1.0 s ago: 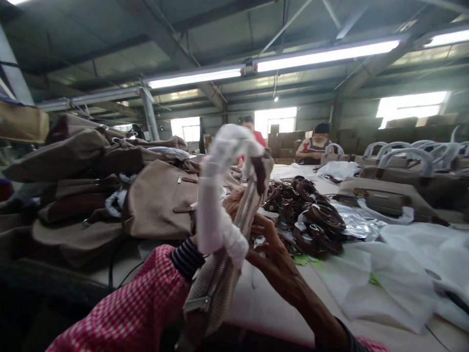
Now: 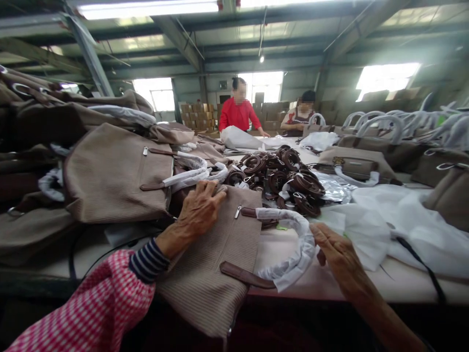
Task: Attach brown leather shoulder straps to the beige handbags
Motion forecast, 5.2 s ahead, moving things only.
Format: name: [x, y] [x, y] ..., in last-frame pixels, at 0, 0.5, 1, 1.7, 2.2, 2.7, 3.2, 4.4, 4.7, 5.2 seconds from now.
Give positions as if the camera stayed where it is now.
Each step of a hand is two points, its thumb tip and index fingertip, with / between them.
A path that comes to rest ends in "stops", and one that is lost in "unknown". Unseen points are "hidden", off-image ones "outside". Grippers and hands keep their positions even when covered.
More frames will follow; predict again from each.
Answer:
beige ribbed handbag with wrapped handles: [216, 259] [215, 249] [212, 269] [201, 243] [212, 266] [224, 254] [223, 260] stops
left hand: [219, 203]/[226, 195] [280, 293]/[275, 277] [215, 218]/[209, 196] [274, 280]/[284, 269] [236, 214]/[231, 211] [232, 196]/[231, 198] [241, 213]/[237, 194] [233, 218]/[233, 203] [232, 218]/[233, 203] [229, 220]/[233, 204]
right hand: [309, 226]/[303, 234] [301, 210]/[294, 203] [255, 230]/[256, 222] [252, 210]/[252, 206] [259, 232]/[257, 230] [258, 225]/[254, 218] outside/[215, 343] [212, 339]/outside [210, 341]/[202, 349] [217, 336]/[212, 343]

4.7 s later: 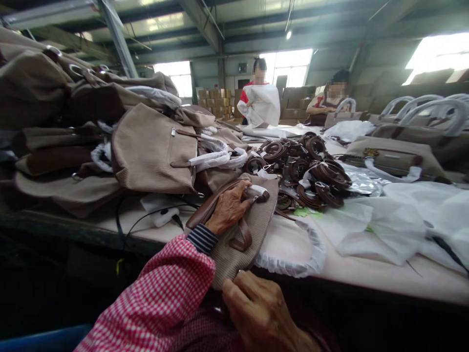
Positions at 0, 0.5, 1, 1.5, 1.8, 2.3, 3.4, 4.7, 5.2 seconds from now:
beige ribbed handbag with wrapped handles: [242, 233] [241, 234] [242, 235] [235, 239] [235, 237] [237, 238] [222, 205] [245, 232] [232, 248]
left hand: [251, 200]/[252, 186] [248, 202]/[252, 187] [248, 201]/[252, 187] [249, 200]/[252, 186] [252, 201]/[253, 186] [251, 200]/[252, 187] [230, 118]/[226, 109] [361, 247]/[324, 235] [220, 202]/[225, 204]
right hand: [232, 294]/[225, 299] [237, 293]/[233, 296] [236, 292]/[236, 296] [251, 292]/[239, 292] [285, 220]/[280, 230] [283, 214]/[271, 198] [259, 155]/[255, 169] unknown

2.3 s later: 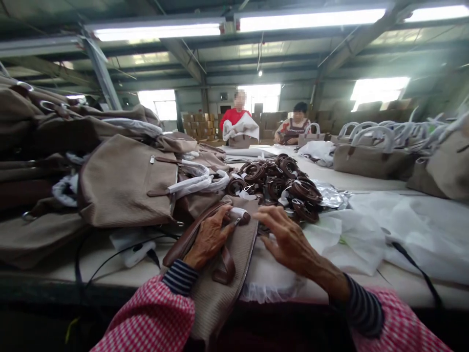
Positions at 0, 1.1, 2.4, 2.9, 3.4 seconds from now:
beige ribbed handbag with wrapped handles: [220, 269] [199, 236] [224, 263] [214, 281] [211, 291]
left hand: [233, 224]/[233, 209] [205, 150]/[202, 141] [329, 264]/[299, 255] [200, 230]/[206, 232] [254, 254]/[254, 236]
right hand: [264, 236]/[251, 221] [231, 184]/[230, 196] unknown

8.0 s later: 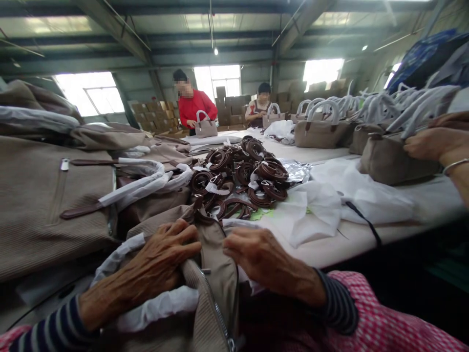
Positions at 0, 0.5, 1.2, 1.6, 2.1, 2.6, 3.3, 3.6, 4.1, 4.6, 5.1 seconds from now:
beige ribbed handbag with wrapped handles: [191, 298] [185, 299] [180, 313] [183, 312] [180, 318] [188, 289] [187, 286] [189, 290] [184, 296] [187, 291] [182, 301]
small green tag: hidden [266, 210] [201, 235] hidden hidden hidden hidden hidden hidden hidden hidden
coiled brown leather strap: hidden hidden hidden hidden hidden hidden [210, 180] [216, 187] [237, 224] [238, 229] [241, 220]
left hand: [185, 262]/[195, 262] [179, 263]/[188, 266] [182, 259]/[190, 258] [181, 260]/[188, 261] [186, 258]/[191, 260] [184, 264]/[186, 262] [181, 265]/[182, 261] [180, 264]/[182, 260] [184, 259]/[185, 260] [184, 257]/[188, 258] [184, 258]/[185, 260]
right hand: [232, 247]/[235, 254] [277, 213]/[275, 219] [209, 229]/[211, 236] [197, 236]/[200, 239] [199, 254]/[199, 258] [234, 202]/[230, 207] [224, 186]/[218, 187] [222, 200]/[222, 196] [249, 246]/[246, 248] [276, 220]/[275, 227] [246, 239]/[249, 240]

